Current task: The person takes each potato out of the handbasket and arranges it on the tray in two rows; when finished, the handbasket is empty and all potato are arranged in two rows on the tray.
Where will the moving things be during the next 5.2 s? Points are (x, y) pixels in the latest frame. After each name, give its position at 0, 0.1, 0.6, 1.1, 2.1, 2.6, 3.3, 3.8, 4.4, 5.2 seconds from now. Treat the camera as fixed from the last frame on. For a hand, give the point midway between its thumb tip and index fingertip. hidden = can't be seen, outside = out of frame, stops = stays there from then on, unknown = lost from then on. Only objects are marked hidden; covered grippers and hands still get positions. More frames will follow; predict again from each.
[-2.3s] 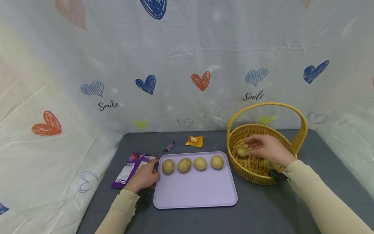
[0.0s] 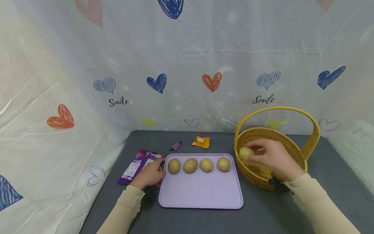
small yellow potato: (246, 153) (242, 157) (198, 174) (174, 184) (171, 187) (170, 188) stops
right hand: (243, 154) (238, 156) (195, 174) (170, 184) (168, 187) (167, 188) (167, 187) (196, 173) (270, 165) (274, 170)

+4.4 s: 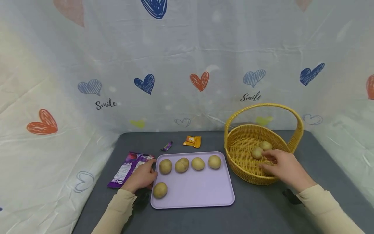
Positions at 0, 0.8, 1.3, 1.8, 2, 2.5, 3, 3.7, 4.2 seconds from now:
small yellow potato: (267, 169) (268, 168) (267, 168) (266, 167) (263, 162) (230, 156) (197, 170) (182, 183) (182, 184)
right hand: (259, 161) (263, 166) (263, 165) (261, 166) (257, 162) (226, 156) (193, 170) (178, 183) (177, 185)

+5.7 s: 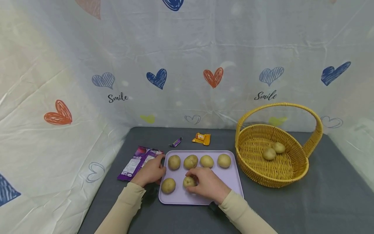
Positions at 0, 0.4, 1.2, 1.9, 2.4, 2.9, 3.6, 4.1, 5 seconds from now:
small yellow potato: (279, 148) (279, 148) (279, 148) (279, 148) (278, 148) (278, 148) (273, 145) (247, 155) (210, 180)
right hand: (185, 184) (185, 183) (252, 151) (276, 143) (276, 144) (276, 147) (269, 144) (244, 155) (208, 181)

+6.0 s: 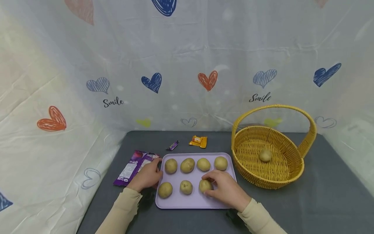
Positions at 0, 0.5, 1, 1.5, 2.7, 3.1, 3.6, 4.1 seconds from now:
right hand: (203, 187) (203, 186) (202, 187) (204, 186) (264, 148) (263, 153) stops

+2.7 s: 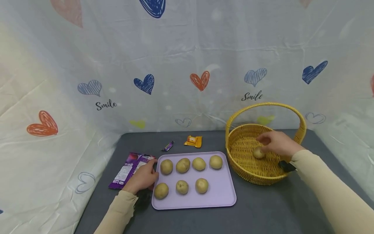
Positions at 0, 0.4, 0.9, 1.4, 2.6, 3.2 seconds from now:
small yellow potato: (259, 152) (259, 152) (259, 152) (257, 152) (232, 166) (223, 182)
right hand: (257, 145) (257, 150) (257, 151) (254, 150) (231, 165) (221, 182)

